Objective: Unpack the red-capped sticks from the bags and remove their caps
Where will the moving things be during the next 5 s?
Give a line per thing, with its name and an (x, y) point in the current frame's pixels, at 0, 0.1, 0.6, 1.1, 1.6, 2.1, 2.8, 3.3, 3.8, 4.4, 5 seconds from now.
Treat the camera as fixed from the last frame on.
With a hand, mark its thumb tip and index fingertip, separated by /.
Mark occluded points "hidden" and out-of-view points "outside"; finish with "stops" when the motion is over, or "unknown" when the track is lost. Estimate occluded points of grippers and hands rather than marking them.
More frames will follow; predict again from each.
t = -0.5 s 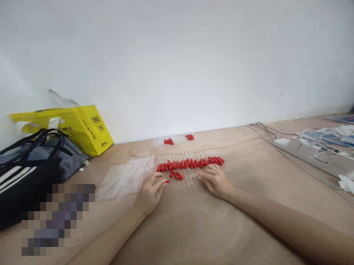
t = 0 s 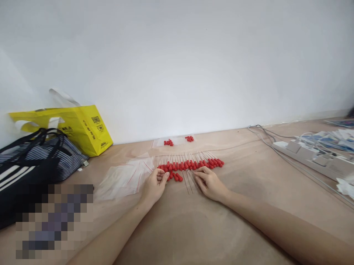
red rubber cap: hidden hidden (166, 169) (158, 172) (184, 182) (184, 187) (162, 176) (163, 177) hidden hidden hidden
clear glass stick: hidden hidden hidden (170, 167) (192, 180) (190, 187) (197, 174) (195, 182) hidden hidden hidden
red rubber cap: hidden hidden hidden hidden hidden hidden hidden hidden (169, 167) (176, 185) (182, 185)
left hand: (168, 174)/(165, 176) (167, 173)/(165, 176) (171, 169)/(171, 166) (156, 175)/(158, 172) (180, 183)/(183, 181) (183, 186)/(185, 187) (163, 179)/(167, 173) (164, 174)/(161, 172) (170, 162)/(166, 168) (174, 187)/(175, 187) (183, 187)/(186, 181)
right hand: (199, 179)/(192, 178) (196, 180)/(192, 178) (198, 177)/(197, 180) (198, 178)/(194, 174) (194, 182)/(188, 178) (190, 185)/(188, 185) (202, 176)/(194, 171) (196, 181)/(192, 180) (198, 177)/(196, 181) (193, 186)/(189, 176) (193, 182)/(186, 182)

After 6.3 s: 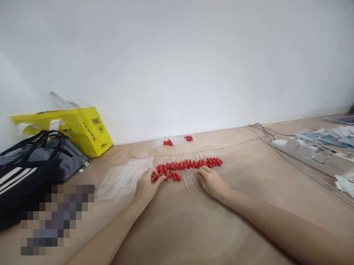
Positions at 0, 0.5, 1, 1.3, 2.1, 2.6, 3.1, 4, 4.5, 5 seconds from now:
red rubber cap: hidden hidden (154, 168) (172, 180) (185, 181) (185, 184) (167, 177) hidden hidden hidden
clear glass stick: hidden hidden (163, 164) (184, 172) (191, 181) (190, 183) (197, 173) hidden hidden hidden
red rubber cap: hidden hidden hidden hidden hidden hidden hidden (165, 169) (161, 172) (181, 187)
clear glass stick: hidden hidden hidden hidden hidden hidden hidden hidden (172, 168) (190, 184)
left hand: (164, 175)/(157, 177) (160, 171)/(156, 171) (155, 168)/(154, 167) (168, 183)/(168, 180) (185, 183)/(187, 182) (182, 185)/(185, 185) (168, 179)/(168, 175) (173, 166)/(167, 169) (168, 171)/(165, 174) (180, 189)/(181, 186)
right hand: (202, 175)/(196, 175) (195, 180)/(192, 182) (198, 174)/(197, 178) (194, 178)/(192, 165) (190, 181)/(192, 182) (185, 186)/(196, 185) (201, 173)/(198, 173) (198, 176)/(194, 177) (198, 176)/(194, 172) (191, 182)/(188, 183)

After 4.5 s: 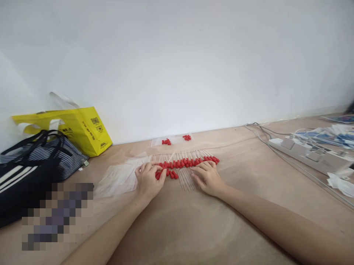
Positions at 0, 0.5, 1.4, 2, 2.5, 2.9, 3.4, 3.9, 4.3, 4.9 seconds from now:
red rubber cap: (159, 171) (178, 185) (178, 186) (156, 175) hidden hidden hidden hidden hidden hidden
clear glass stick: (169, 166) (186, 182) (184, 186) (196, 177) hidden hidden hidden hidden hidden hidden
red rubber cap: hidden hidden hidden hidden hidden (199, 163) (178, 184) (168, 178) (171, 180) (181, 180)
clear glass stick: hidden hidden hidden hidden hidden hidden (180, 169) (178, 167) (183, 174) (186, 179)
left hand: (165, 169)/(163, 172) (176, 187)/(178, 184) (170, 187)/(176, 189) (155, 178)/(157, 173) (169, 174)/(166, 174) (169, 173)/(168, 173) (179, 176)/(181, 183) (172, 177)/(173, 177) (175, 180)/(176, 179) (179, 181)/(183, 179)
right hand: (194, 174)/(191, 170) (187, 180)/(185, 181) (187, 182)/(186, 183) (201, 174)/(193, 172) (196, 172)/(194, 173) (197, 163)/(197, 162) (183, 187)/(180, 183) (196, 174)/(195, 179) (191, 174)/(189, 167) (188, 179)/(183, 179)

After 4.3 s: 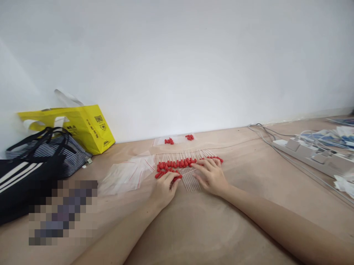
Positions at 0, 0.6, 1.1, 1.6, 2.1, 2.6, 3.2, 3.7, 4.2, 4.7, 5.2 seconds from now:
red rubber cap: (175, 179) (185, 179) (184, 185) (169, 175) hidden hidden hidden hidden hidden hidden hidden
clear glass stick: (187, 173) (190, 178) (190, 185) (199, 172) hidden hidden hidden hidden hidden hidden hidden
red rubber cap: hidden hidden hidden hidden hidden hidden (178, 164) (167, 158) (183, 180) (183, 184) (183, 185)
clear glass stick: hidden hidden hidden hidden hidden hidden hidden (169, 150) (190, 180) (189, 184) (190, 186)
left hand: (179, 179)/(180, 178) (184, 180)/(187, 178) (179, 185)/(186, 186) (167, 177)/(171, 172) (159, 167)/(158, 162) (172, 161)/(170, 162) (179, 161)/(176, 165) (166, 158)/(165, 165) (180, 182)/(179, 185) (183, 184)/(186, 183) (179, 184)/(183, 188)
right hand: (196, 173)/(193, 167) (192, 178)/(188, 178) (195, 182)/(187, 185) (203, 173)/(197, 172) (197, 177)/(195, 179) (198, 175)/(196, 179) (201, 172)/(200, 175) (199, 175)/(198, 180) (193, 181)/(188, 173) (190, 182)/(189, 182) (190, 184)/(191, 186)

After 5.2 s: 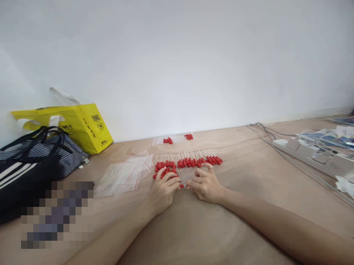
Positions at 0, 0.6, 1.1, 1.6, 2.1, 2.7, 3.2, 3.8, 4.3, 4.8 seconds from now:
red rubber cap: (181, 186) (167, 174) (155, 174) hidden hidden hidden hidden hidden hidden hidden
clear glass stick: (188, 187) (196, 172) (197, 179) hidden hidden hidden hidden hidden hidden hidden
red rubber cap: hidden hidden hidden (158, 166) (157, 170) (180, 182) (181, 186) (181, 188) (167, 181) (152, 175)
clear glass stick: hidden hidden hidden (162, 157) (167, 157) (189, 181) (188, 185) (188, 187) (196, 175) (197, 179)
left hand: (177, 185)/(181, 190) (164, 177)/(168, 172) (156, 172)/(154, 168) (162, 164)/(156, 169) (162, 168)/(160, 173) (180, 184)/(181, 182) (180, 187)/(183, 186) (178, 189)/(180, 192) (163, 182)/(167, 179) (159, 173)/(154, 172)
right hand: (188, 185)/(189, 187) (200, 174)/(194, 170) (198, 175)/(194, 174) (201, 169)/(196, 170) (200, 170)/(199, 160) (192, 180)/(189, 180) (191, 183)/(189, 184) (190, 185)/(190, 187) (199, 175)/(194, 174) (199, 173)/(197, 178)

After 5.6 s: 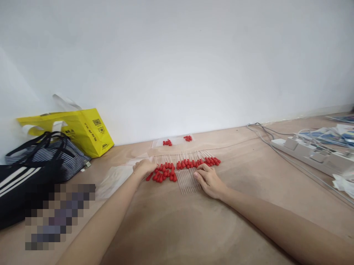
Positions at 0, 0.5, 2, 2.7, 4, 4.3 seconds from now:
red rubber cap: hidden hidden (181, 188) (181, 192) (149, 172) (148, 174)
clear glass stick: hidden hidden (186, 188) (187, 192) (198, 177) (197, 182)
left hand: (157, 166)/(151, 168) (157, 162)/(153, 164) (178, 187)/(181, 187) (175, 191)/(179, 194) (150, 175)/(152, 169) (152, 175)/(151, 172)
right hand: (196, 174)/(196, 181) (197, 172)/(198, 180) (193, 187)/(183, 187) (194, 189)/(186, 191) (199, 176)/(194, 175) (194, 181)/(194, 179)

